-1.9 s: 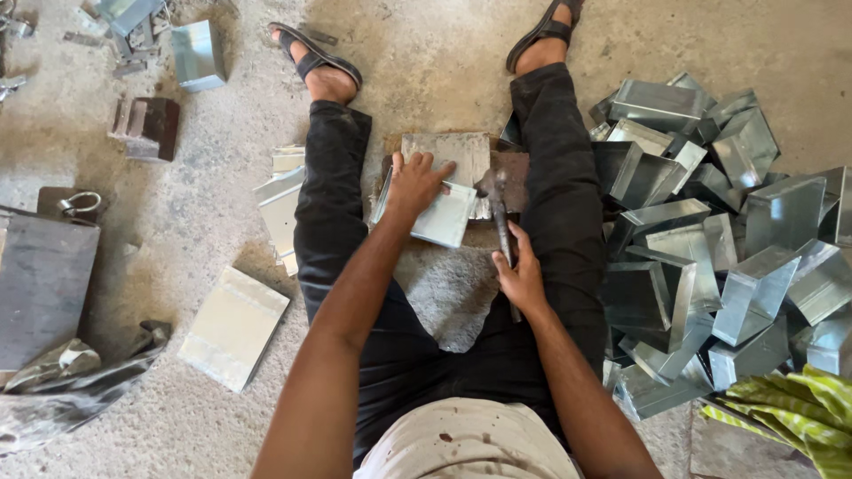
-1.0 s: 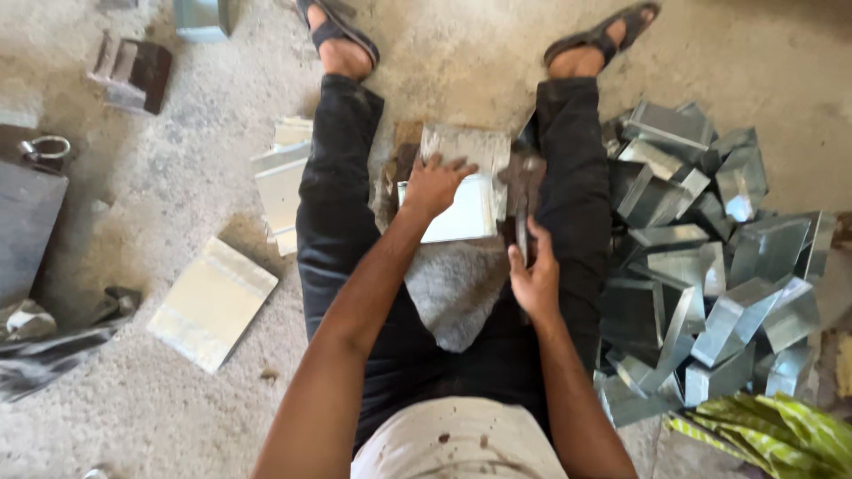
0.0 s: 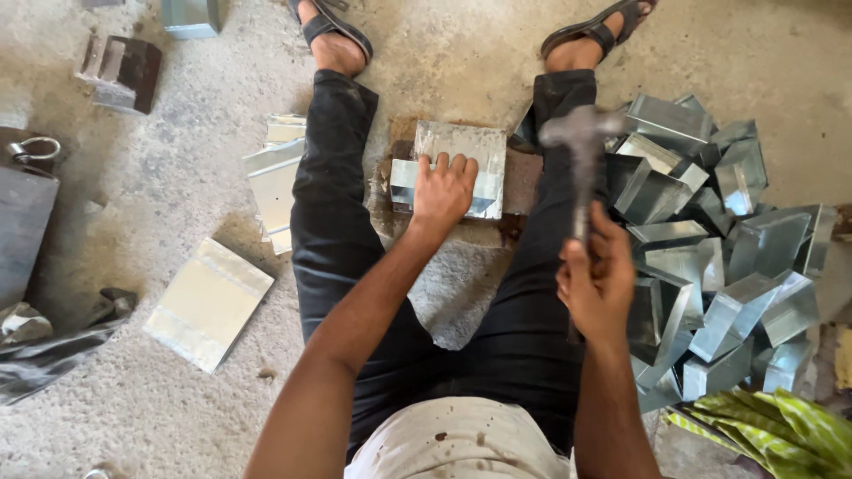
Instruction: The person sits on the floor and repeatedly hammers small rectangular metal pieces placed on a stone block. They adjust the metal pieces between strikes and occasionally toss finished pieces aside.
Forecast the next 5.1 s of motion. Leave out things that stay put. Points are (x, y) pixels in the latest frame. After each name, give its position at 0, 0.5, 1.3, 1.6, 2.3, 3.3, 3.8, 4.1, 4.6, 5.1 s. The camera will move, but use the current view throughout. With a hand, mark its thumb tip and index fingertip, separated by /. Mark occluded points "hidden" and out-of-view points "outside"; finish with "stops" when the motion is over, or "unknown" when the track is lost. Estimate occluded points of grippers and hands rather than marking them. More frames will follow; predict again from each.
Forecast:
ball-peen hammer: (582, 200) (554, 234) (482, 180) (491, 172) (488, 188) (538, 198) (514, 214) (507, 226) (514, 249) (505, 218)
folded sheet-metal box: (445, 188) (441, 187) (472, 155) (472, 156) (474, 155) (435, 194) (430, 197) (437, 197) (458, 156) (447, 148)
left hand: (465, 174)/(465, 173) (465, 169)/(466, 164) (463, 171)/(454, 150) (463, 171)/(456, 148) (459, 170)/(452, 149) (415, 177)/(405, 142) (412, 188)/(402, 146) (460, 182)/(433, 167) (415, 140)/(429, 163) (422, 146)/(435, 168)
right hand: (573, 247)/(591, 210) (549, 264)/(559, 235) (489, 222)/(495, 181) (495, 222)/(504, 182) (492, 223)/(498, 186) (533, 244)/(548, 213) (511, 233)/(521, 211) (504, 253)/(515, 231) (506, 270)/(515, 242) (498, 257)/(509, 230)

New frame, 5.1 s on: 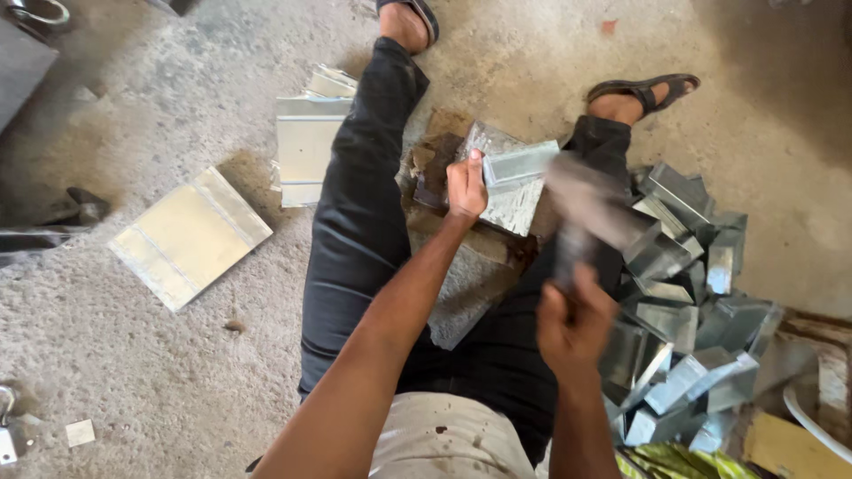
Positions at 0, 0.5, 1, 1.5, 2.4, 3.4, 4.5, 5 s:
ball-peen hammer: (572, 253) (533, 231) (542, 266) (559, 260) (539, 272) (552, 282) (542, 266) (547, 277)
folded sheet-metal box: (520, 166) (520, 161) (473, 182) (531, 200) outside stops
folded sheet-metal box: (608, 363) (608, 363) (608, 363) (608, 363) (608, 363) (626, 372) (490, 174) (468, 206)
left hand: (475, 152)/(476, 177) (479, 153)/(485, 169) (496, 211)/(496, 208) (469, 177)/(471, 162) (384, 54)/(366, 13) (455, 245)/(459, 234) (510, 211)/(538, 153) (497, 187)/(514, 171)
right hand: (547, 286)/(574, 265) (533, 271)/(547, 242) (531, 278)/(550, 257) (540, 281)/(561, 261) (522, 285)/(535, 273) (667, 376)/(686, 365) (532, 263)/(543, 240) (531, 280)/(557, 250)

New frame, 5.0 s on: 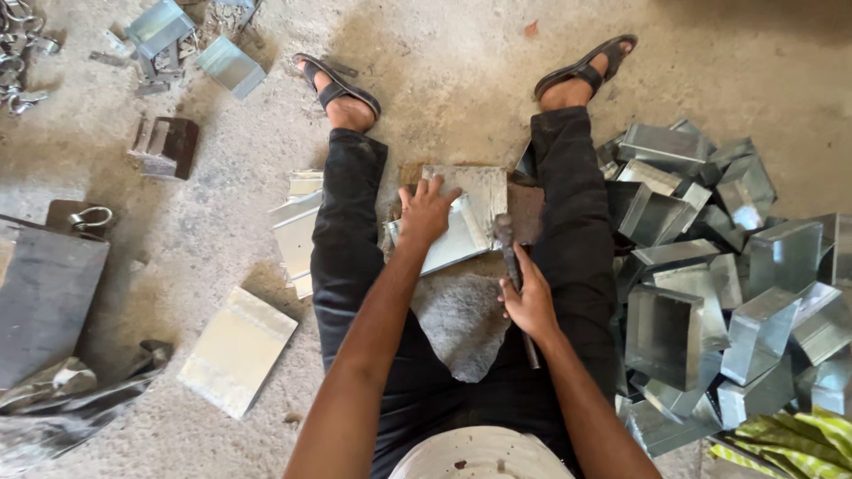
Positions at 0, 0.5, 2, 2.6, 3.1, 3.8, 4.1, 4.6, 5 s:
ball-peen hammer: (514, 273) (503, 237) (503, 254) (494, 266) (469, 251) (472, 239) (522, 270) (523, 268) (532, 267)
folded sheet-metal box: (442, 236) (445, 238) (433, 214) (459, 177) (461, 180) (454, 172) (436, 178) (451, 222) (452, 217)
left hand: (446, 210)/(456, 190) (441, 218)/(464, 193) (397, 202)/(383, 155) (486, 179)/(483, 162) (482, 142)/(475, 165) (474, 185)/(478, 161) (401, 167)/(407, 142) (457, 201)/(456, 166) (470, 207)/(475, 196)
right hand: (503, 281)/(516, 244) (500, 240)/(510, 206) (500, 260)/(507, 231) (488, 264)/(496, 232) (460, 252)/(464, 220) (471, 244)/(475, 215) (515, 267)/(528, 243) (518, 264)/(528, 241) (524, 256)/(541, 227)

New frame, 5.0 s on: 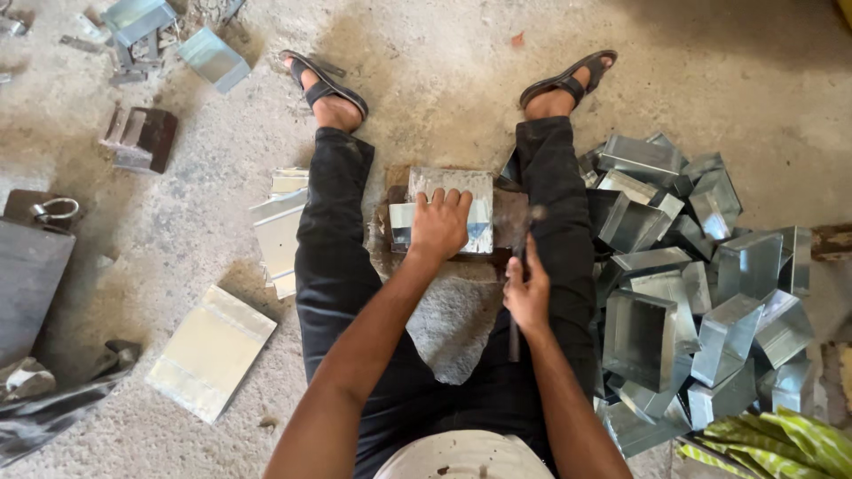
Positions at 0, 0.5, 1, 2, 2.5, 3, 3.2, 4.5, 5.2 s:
ball-peen hammer: (518, 269) (509, 231) (522, 252) (507, 270) (499, 237) (519, 288) (523, 251) (505, 224) (509, 226)
folded sheet-metal box: (439, 221) (438, 222) (442, 232) (436, 232) (426, 230) (454, 202) (471, 207) (455, 205) (434, 217)
left hand: (457, 210)/(462, 199) (458, 208)/(458, 206) (458, 214)/(458, 210) (454, 226)/(455, 219) (448, 216)/(448, 212) (425, 216)/(423, 190) (441, 225)/(438, 203) (428, 226)/(420, 201) (409, 227)/(414, 213)
right hand: (511, 258)/(527, 231) (510, 231)/(522, 193) (510, 245)/(521, 217) (493, 250)/(502, 234) (493, 237)/(505, 212) (512, 271)/(529, 251) (512, 264)/(535, 230) (495, 222)/(511, 188) (500, 231)/(509, 195)

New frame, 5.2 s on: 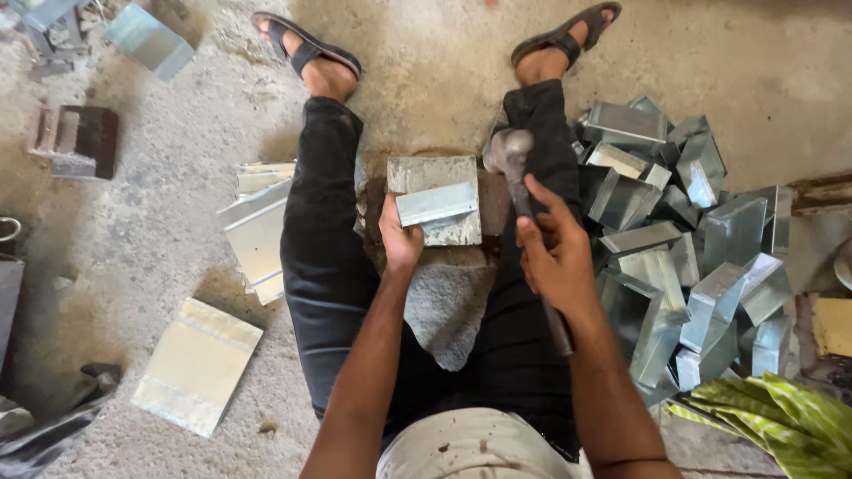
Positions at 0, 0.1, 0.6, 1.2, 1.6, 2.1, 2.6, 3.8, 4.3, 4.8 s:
ball-peen hammer: (527, 220) (516, 226) (504, 266) (498, 264) (501, 261) (506, 262) (511, 262) (520, 243) (520, 292) (502, 227)
folded sheet-metal box: (437, 205) (437, 204) (427, 217) (432, 220) (433, 219) (409, 206) (422, 190) (425, 205) (417, 198) (454, 178)
left hand: (410, 218)/(415, 202) (411, 217)/(416, 203) (405, 207)/(394, 173) (427, 237)/(427, 221) (408, 230)/(396, 200) (450, 217)/(453, 199) (437, 185)/(450, 167) (448, 195)/(447, 194) (434, 189)/(438, 175) (427, 200)/(414, 179)
right hand: (518, 227)/(525, 185) (508, 229)/(516, 189) (497, 264)/(503, 239) (492, 260)/(501, 237) (495, 257)/(502, 233) (498, 255)/(506, 232) (504, 254)/(512, 237) (511, 247)/(521, 213) (506, 286)/(513, 256) (491, 265)/(517, 214)

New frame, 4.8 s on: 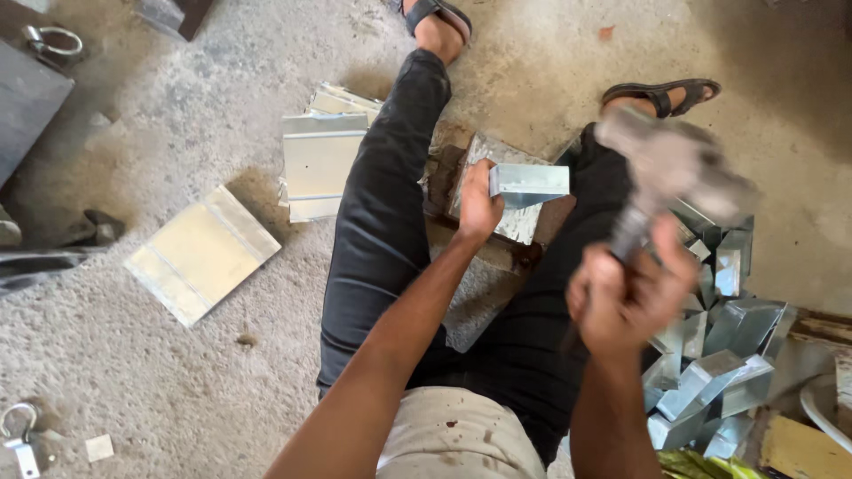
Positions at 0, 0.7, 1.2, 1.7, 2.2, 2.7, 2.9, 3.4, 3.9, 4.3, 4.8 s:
ball-peen hammer: (632, 233) (558, 208) (538, 222) (540, 223) (544, 225) (581, 246) (604, 252) (535, 255) (535, 264) (567, 290) (548, 324)
folded sheet-metal box: (530, 184) (532, 179) (538, 179) (538, 180) (533, 173) (483, 191) (467, 206) (464, 188) (481, 183) (494, 215) (539, 213)
left hand: (494, 193)/(495, 168) (498, 191)/(500, 172) (502, 190)/(502, 170) (502, 190)/(503, 174) (499, 191)/(497, 169) (497, 183)/(503, 171) (501, 185)/(502, 178) (498, 169)/(505, 157) (510, 210)/(492, 210) (546, 201)/(522, 209) (504, 203)/(499, 207)
right hand: (604, 262)/(655, 227) (549, 226)/(571, 185) (525, 229)/(540, 193) (530, 228)/(547, 196) (534, 230)/(551, 197) (572, 251)/(593, 218) (595, 257)/(621, 225) (522, 255)/(547, 240) (524, 261)/(547, 244) (554, 292)/(583, 271) (539, 331)/(556, 300)

